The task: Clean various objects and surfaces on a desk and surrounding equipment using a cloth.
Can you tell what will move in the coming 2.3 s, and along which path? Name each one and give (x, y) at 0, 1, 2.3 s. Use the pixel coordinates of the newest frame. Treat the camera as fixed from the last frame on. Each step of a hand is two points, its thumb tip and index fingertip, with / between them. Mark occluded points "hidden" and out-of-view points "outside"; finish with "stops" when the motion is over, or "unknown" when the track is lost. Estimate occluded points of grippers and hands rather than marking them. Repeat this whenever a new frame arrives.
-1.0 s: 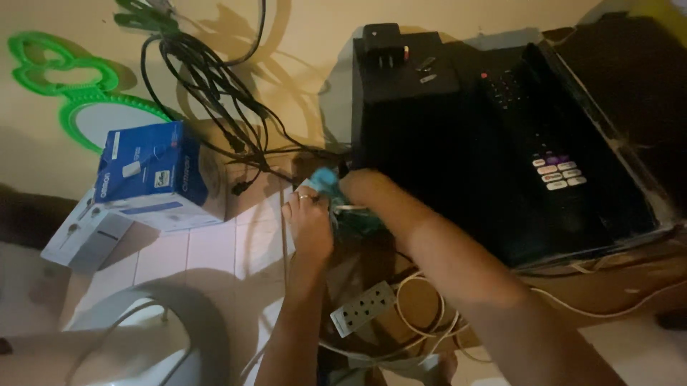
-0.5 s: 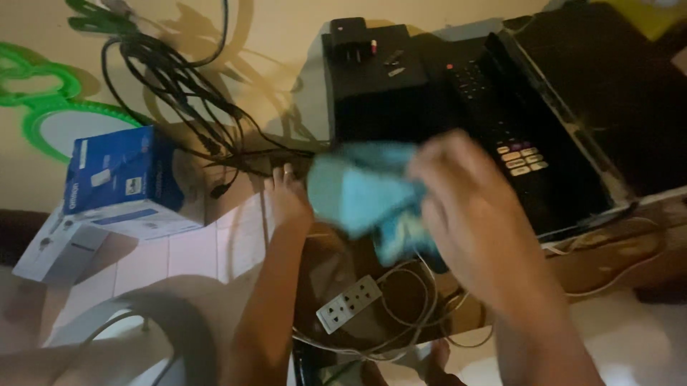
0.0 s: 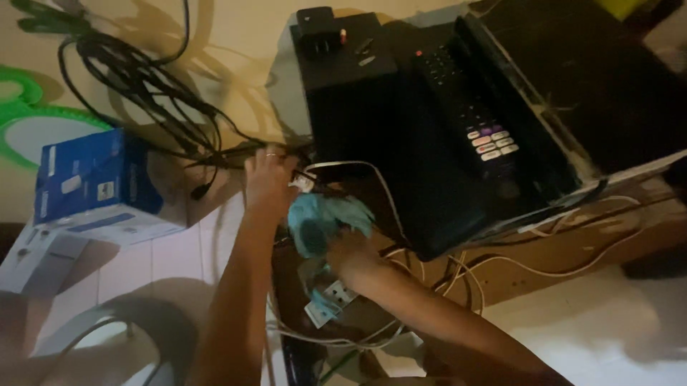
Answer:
blue cloth: (325, 225) (328, 242) (302, 258)
left hand: (293, 180)/(291, 160) (287, 176)/(285, 168) (259, 249)/(240, 243)
right hand: (339, 261)/(325, 232) (336, 259)/(320, 231) (310, 244)/(281, 233)

